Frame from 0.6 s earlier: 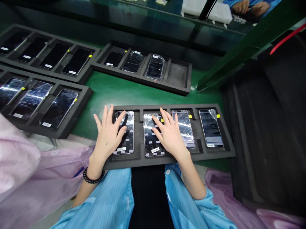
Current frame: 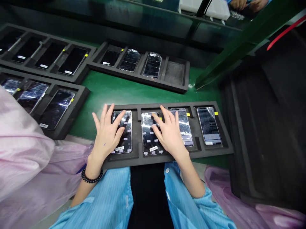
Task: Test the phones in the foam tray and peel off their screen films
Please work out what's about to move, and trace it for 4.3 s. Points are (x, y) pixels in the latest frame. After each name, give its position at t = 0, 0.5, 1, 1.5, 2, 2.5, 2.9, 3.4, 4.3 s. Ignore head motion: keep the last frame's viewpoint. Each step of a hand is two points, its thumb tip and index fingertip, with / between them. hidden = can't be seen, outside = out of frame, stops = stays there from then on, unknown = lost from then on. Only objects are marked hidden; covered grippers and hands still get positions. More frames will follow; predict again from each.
left hand: (123, 125)/(125, 111) (115, 134)/(118, 123) (120, 135)/(123, 121) (108, 146)/(116, 134) (119, 143)/(123, 130) (117, 145)/(122, 128) (111, 153)/(119, 139) (111, 160)/(119, 141) (118, 148)/(105, 124)
right hand: (152, 125)/(152, 115) (150, 129)/(148, 121) (157, 134)/(154, 126) (158, 138)/(153, 133) (152, 142)/(148, 138) (148, 144)/(144, 134) (151, 148)/(146, 142) (163, 146)/(156, 140) (151, 146)/(145, 124)

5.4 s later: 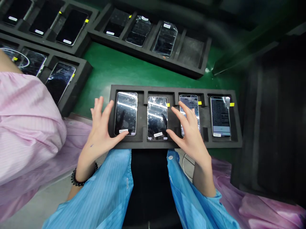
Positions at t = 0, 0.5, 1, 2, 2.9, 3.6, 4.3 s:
left hand: (128, 129)/(113, 100) (124, 122)/(114, 100) (118, 122)/(116, 103) (132, 106)/(135, 95) (118, 105)/(121, 96) (120, 105)/(124, 93) (131, 104)/(136, 95)
right hand: (169, 128)/(171, 108) (166, 134)/(166, 111) (152, 134)/(150, 109) (154, 109)/(152, 99) (163, 109)/(161, 102) (156, 108)/(154, 100) (167, 107)/(165, 103)

